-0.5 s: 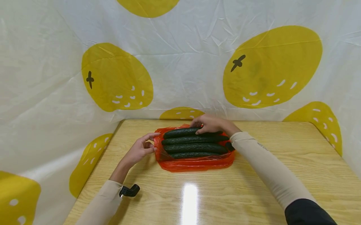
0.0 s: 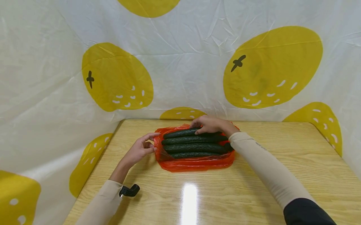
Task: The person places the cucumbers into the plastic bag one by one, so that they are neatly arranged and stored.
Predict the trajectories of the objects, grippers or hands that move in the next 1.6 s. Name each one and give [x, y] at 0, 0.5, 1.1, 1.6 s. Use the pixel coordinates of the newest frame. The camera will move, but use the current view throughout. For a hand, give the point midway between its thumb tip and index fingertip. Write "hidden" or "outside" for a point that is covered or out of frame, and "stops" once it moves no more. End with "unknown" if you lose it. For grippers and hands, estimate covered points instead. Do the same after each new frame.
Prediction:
right hand: [195, 131] [196, 132] [201, 131] [209, 130]

